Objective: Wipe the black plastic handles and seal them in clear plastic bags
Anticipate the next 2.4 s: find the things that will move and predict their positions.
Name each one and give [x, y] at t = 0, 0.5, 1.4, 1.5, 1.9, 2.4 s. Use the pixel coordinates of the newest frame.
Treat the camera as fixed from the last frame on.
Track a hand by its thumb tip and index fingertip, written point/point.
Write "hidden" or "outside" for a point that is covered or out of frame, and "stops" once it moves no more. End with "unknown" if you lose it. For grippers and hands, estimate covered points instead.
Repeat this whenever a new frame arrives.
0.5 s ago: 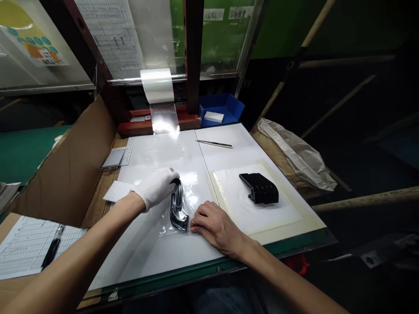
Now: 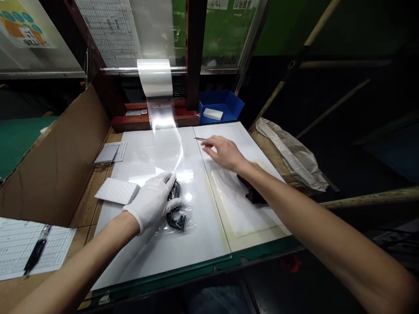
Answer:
slim craft knife: [204, 140] [210, 135] [215, 148] stops
left hand: [183, 200]/[178, 186] [164, 159]/[156, 136] [165, 163]/[163, 145] [165, 163]/[163, 146] [164, 160]/[166, 154] [164, 226]/[168, 230]
right hand: [204, 152]/[202, 150] [206, 137]/[205, 136] [182, 147]/[188, 151] [171, 156]/[177, 161] [176, 156]/[179, 159] [194, 216]/[185, 222]

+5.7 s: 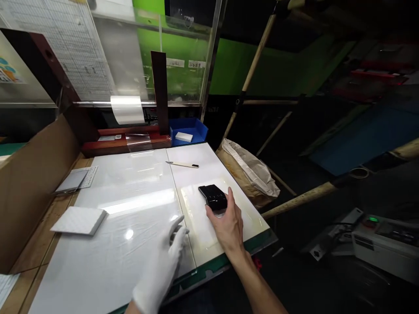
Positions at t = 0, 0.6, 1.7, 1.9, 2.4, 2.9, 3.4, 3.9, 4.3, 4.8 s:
black plastic handle: [175, 229] [168, 218] outside [77, 305] outside outside outside outside outside outside
white sponge pad: [79, 221] [79, 221] [97, 230] [86, 267] outside outside [107, 282] [101, 299] [123, 261] outside
left hand: [182, 227]/[182, 219] [165, 219]/[172, 237] [61, 308]/[59, 291] [88, 290]/[91, 274] unknown
right hand: [208, 205]/[230, 187] [204, 228]/[203, 232] [82, 245]/[84, 226] [92, 278]/[86, 252] outside outside outside outside/[89, 308] [117, 287]/[104, 278] outside

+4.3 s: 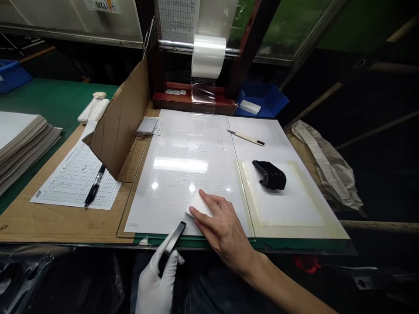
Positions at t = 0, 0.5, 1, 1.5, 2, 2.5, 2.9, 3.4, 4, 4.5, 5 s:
black plastic handle: [173, 242] [169, 256] [172, 245] [178, 238] [180, 247] [172, 233] [175, 250] [178, 242] [181, 241] [163, 256] [158, 256]
white sponge pad: [200, 205] [178, 234] [192, 223] [204, 227] [197, 237] [195, 214] [192, 225] [201, 206] [214, 235] [184, 236] [178, 227]
left hand: [177, 249]/[175, 241] [148, 229]/[174, 220] [161, 229]/[176, 220] [172, 232]/[179, 223] [175, 234]/[177, 220] [169, 221]/[183, 245] [184, 239]/[180, 233] [181, 239]/[183, 241] [180, 247]/[186, 247] [185, 244]/[185, 237] unknown
right hand: [196, 223]/[186, 211] [186, 243]/[171, 235] [197, 239]/[182, 224] [209, 227]/[201, 209] [204, 242]/[189, 227] [194, 234]/[188, 211] [198, 231]/[183, 220] [198, 232]/[184, 217] [213, 221]/[196, 210] [184, 267]/[168, 255] [180, 255]/[164, 241]

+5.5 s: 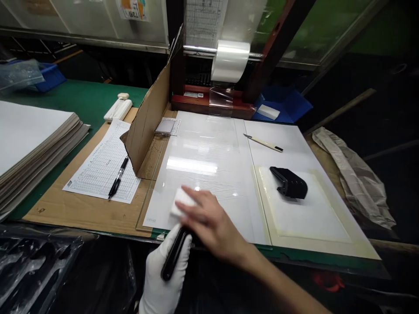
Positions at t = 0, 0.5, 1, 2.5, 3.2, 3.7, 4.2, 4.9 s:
black plastic handle: [174, 253] [181, 232] [368, 233] [198, 192] [185, 191] [218, 177] stops
white sponge pad: [183, 203] [166, 162] stops
roll of clear plastic film: [230, 62] [230, 62] [230, 62] [230, 62] [230, 60] [243, 56] [233, 60] [233, 60]
left hand: [184, 244]/[185, 224] [203, 224]/[199, 219] outside [224, 186]/[215, 179] [191, 168]/[184, 179] [221, 178]/[217, 176] [213, 170]/[211, 179] [210, 171]/[211, 165]
right hand: [185, 217]/[176, 200] [267, 270]/[262, 262] unknown

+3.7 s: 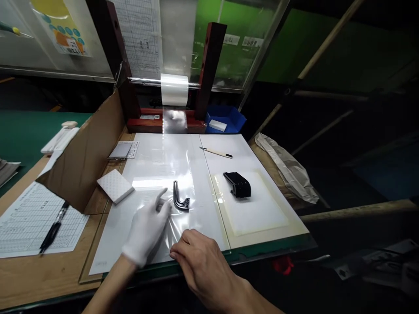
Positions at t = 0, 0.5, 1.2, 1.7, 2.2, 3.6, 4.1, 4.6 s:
black plastic handle: hidden hidden hidden hidden [208, 234] [163, 260] [158, 281] [154, 302]
white sponge pad: [115, 185] [115, 185] [115, 185] [115, 185] [115, 185] [184, 229] [153, 312] [167, 278]
left hand: [174, 195]/[174, 193] [165, 189]/[167, 197] [168, 189]/[170, 182] [237, 200]/[230, 198] [215, 247]/[211, 247] [173, 248]/[173, 238] unknown
right hand: [175, 251]/[172, 258] [180, 186]/[179, 179] [190, 181]/[186, 180] [249, 226]/[241, 215] [236, 226]/[225, 229] [168, 267]/[156, 250] [166, 282]/[152, 271] [168, 275]/[158, 263]

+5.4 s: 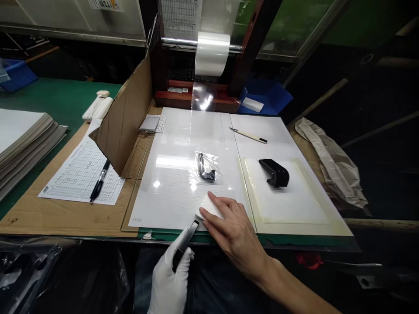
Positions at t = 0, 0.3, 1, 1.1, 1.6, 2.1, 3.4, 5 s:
black plastic handle: [186, 242] [179, 241] [189, 232] [187, 233] [183, 251] [185, 229] [181, 257] hidden
white sponge pad: [209, 209] [201, 208] [214, 210] [206, 218] [207, 242] [220, 234] [204, 230] [166, 227]
left hand: [186, 246]/[186, 232] [158, 228]/[180, 217] [175, 224]/[184, 216] [179, 224]/[185, 217] [177, 229]/[180, 217] [175, 214]/[185, 214] [196, 259]/[190, 245] unknown
right hand: [205, 224]/[196, 212] [192, 242]/[181, 230] [207, 232]/[196, 214] [209, 231]/[197, 214] [211, 250]/[192, 233] [210, 232]/[200, 213] [209, 242]/[193, 227] [179, 255]/[163, 243]

